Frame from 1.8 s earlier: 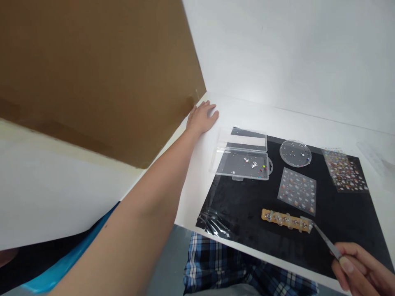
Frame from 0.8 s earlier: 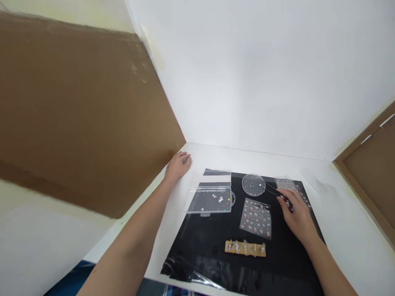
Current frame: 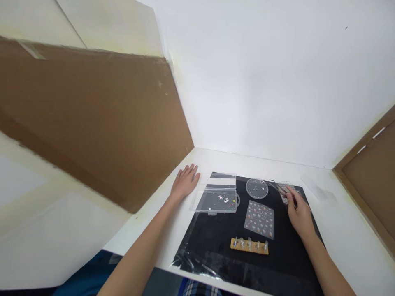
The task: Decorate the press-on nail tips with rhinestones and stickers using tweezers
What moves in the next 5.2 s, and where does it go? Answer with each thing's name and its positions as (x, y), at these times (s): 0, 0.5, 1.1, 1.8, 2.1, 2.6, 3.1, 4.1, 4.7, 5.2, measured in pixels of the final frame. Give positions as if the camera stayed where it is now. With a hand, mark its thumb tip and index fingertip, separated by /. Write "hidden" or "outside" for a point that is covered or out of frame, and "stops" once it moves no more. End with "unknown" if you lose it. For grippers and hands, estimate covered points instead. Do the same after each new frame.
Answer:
curved metal tweezers: (283, 190) (289, 193) (293, 194) (299, 197) (314, 196) (303, 199) (301, 196) (298, 190) (300, 192) (322, 197)
pink and white heart sticker sheet: (259, 219) (259, 219) (259, 219) (259, 219) (259, 219) (259, 219) (262, 223) (242, 198) (240, 197) (234, 206)
left hand: (198, 173)/(197, 166) (197, 174)/(201, 169) (194, 172)/(196, 157) (195, 170)/(195, 158) (199, 168)/(199, 158) (215, 177)/(223, 170) (264, 224)/(273, 208) (248, 193)/(242, 176) (239, 198)/(237, 183) (238, 188)/(236, 186)
right hand: (282, 195)/(286, 188) (288, 195)/(291, 192) (292, 196)/(296, 193) (294, 197)/(298, 195) (307, 199)/(312, 197) (302, 199)/(309, 194) unknown

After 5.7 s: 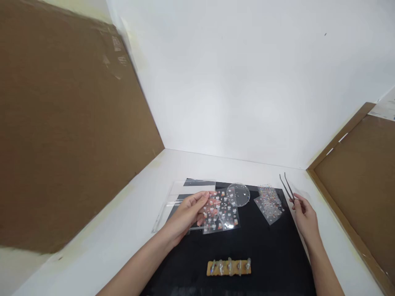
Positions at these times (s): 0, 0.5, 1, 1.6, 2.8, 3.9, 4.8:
curved metal tweezers: (290, 192) (291, 194) (288, 195) (278, 201) (275, 203) (275, 203) (268, 197)
pink and white heart sticker sheet: (220, 210) (224, 215) (226, 212) (232, 218) (232, 216) (231, 219) (225, 208)
left hand: (215, 191)/(217, 196) (214, 197)/(219, 197) (219, 202)/(220, 196) (223, 206)/(229, 201) (224, 204)/(222, 205) (224, 202)/(224, 204) (219, 194)/(215, 198)
right hand: (290, 199)/(294, 195) (288, 200)/(291, 196) (287, 201)/(290, 197) (278, 199)/(280, 198) (242, 212)/(239, 213) (243, 213)/(237, 213) (269, 201)/(273, 196)

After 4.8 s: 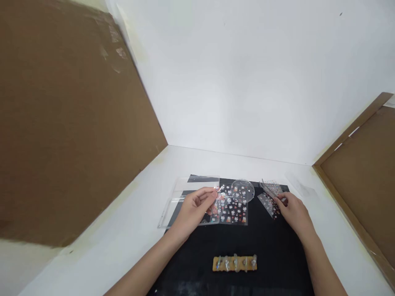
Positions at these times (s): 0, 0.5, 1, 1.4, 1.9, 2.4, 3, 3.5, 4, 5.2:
curved metal tweezers: (273, 194) (260, 196) (252, 208) stops
clear pastel sticker sheet: (271, 202) (271, 202) (267, 200) (273, 206) (272, 206) (275, 206) (269, 204) (269, 203) (269, 199) (254, 206)
left hand: (223, 191)/(219, 194) (224, 192)/(219, 195) (221, 189)/(218, 194) (221, 191)/(219, 195) (226, 193)/(220, 195) (226, 192)/(221, 195) (226, 193)/(221, 195) (225, 193)/(222, 196) (224, 192)/(220, 193) (226, 202)/(219, 203)
right hand: (274, 198)/(277, 193) (258, 200)/(260, 194) (258, 198)/(261, 191) (273, 201)/(277, 194) (272, 203)/(276, 195) (274, 202)/(277, 194) (270, 199)/(274, 192) (268, 197)/(273, 190) (268, 191)/(274, 183) (267, 199)/(269, 198)

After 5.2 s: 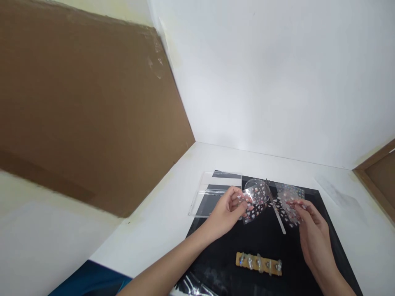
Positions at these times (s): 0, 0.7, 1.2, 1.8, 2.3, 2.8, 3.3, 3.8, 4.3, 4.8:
pink and white heart sticker sheet: (253, 204) (259, 207) (255, 200) (253, 202) (252, 206) (250, 197) (255, 203) (255, 205) (256, 210) (255, 219)
clear pastel sticker sheet: (289, 209) (277, 202) (258, 198) hidden hidden hidden hidden hidden hidden hidden
clear gold-patterned sticker sheet: hidden hidden (290, 200) (295, 198) (265, 211) (259, 201) (260, 208) (258, 212) hidden hidden
shiny multicolored sticker sheet: hidden hidden hidden hidden (293, 197) (294, 198) (270, 205) (265, 208) (266, 208) (270, 204)
left hand: (251, 199)/(243, 200) (256, 205)/(246, 203) (250, 196)/(246, 196) (247, 190)/(248, 185) (253, 205)/(253, 196) (247, 194)/(243, 187) (250, 196)/(244, 196) (250, 198)/(246, 196) (252, 199)/(256, 202) (260, 214)/(257, 218)
right hand: (295, 202)/(297, 202) (278, 209)/(285, 208) (286, 201)/(287, 192) (299, 193)/(306, 187) (277, 206)/(276, 194) (300, 194)/(303, 193) (275, 209)/(280, 207) (275, 209)/(280, 211) (279, 208)/(281, 203) (279, 206)/(283, 201)

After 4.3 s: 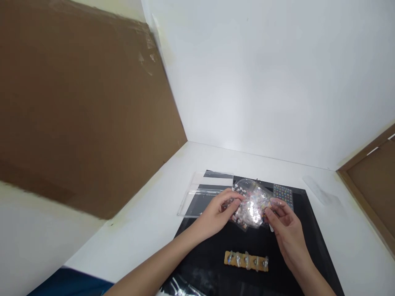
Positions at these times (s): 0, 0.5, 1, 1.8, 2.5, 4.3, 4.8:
pink and white heart sticker sheet: (246, 210) (244, 218) (245, 214) (246, 218) (243, 215) (243, 213) (243, 211)
shiny multicolored sticker sheet: (255, 207) (259, 203) (254, 199) (261, 202) (254, 203) (250, 201) hidden
sticker sheet with colorful rows: (283, 197) (283, 197) (283, 197) (283, 197) (283, 197) hidden (257, 208)
left hand: (242, 198)/(246, 201) (249, 213)/(246, 217) (246, 209)/(244, 206) (251, 215)/(254, 214) (249, 208)/(248, 209) (244, 206)/(235, 208) (248, 214)/(244, 208)
right hand: (267, 207)/(269, 202) (268, 205)/(272, 200) (270, 206)/(274, 212) (274, 205)/(279, 202) (270, 207)/(274, 208) unknown

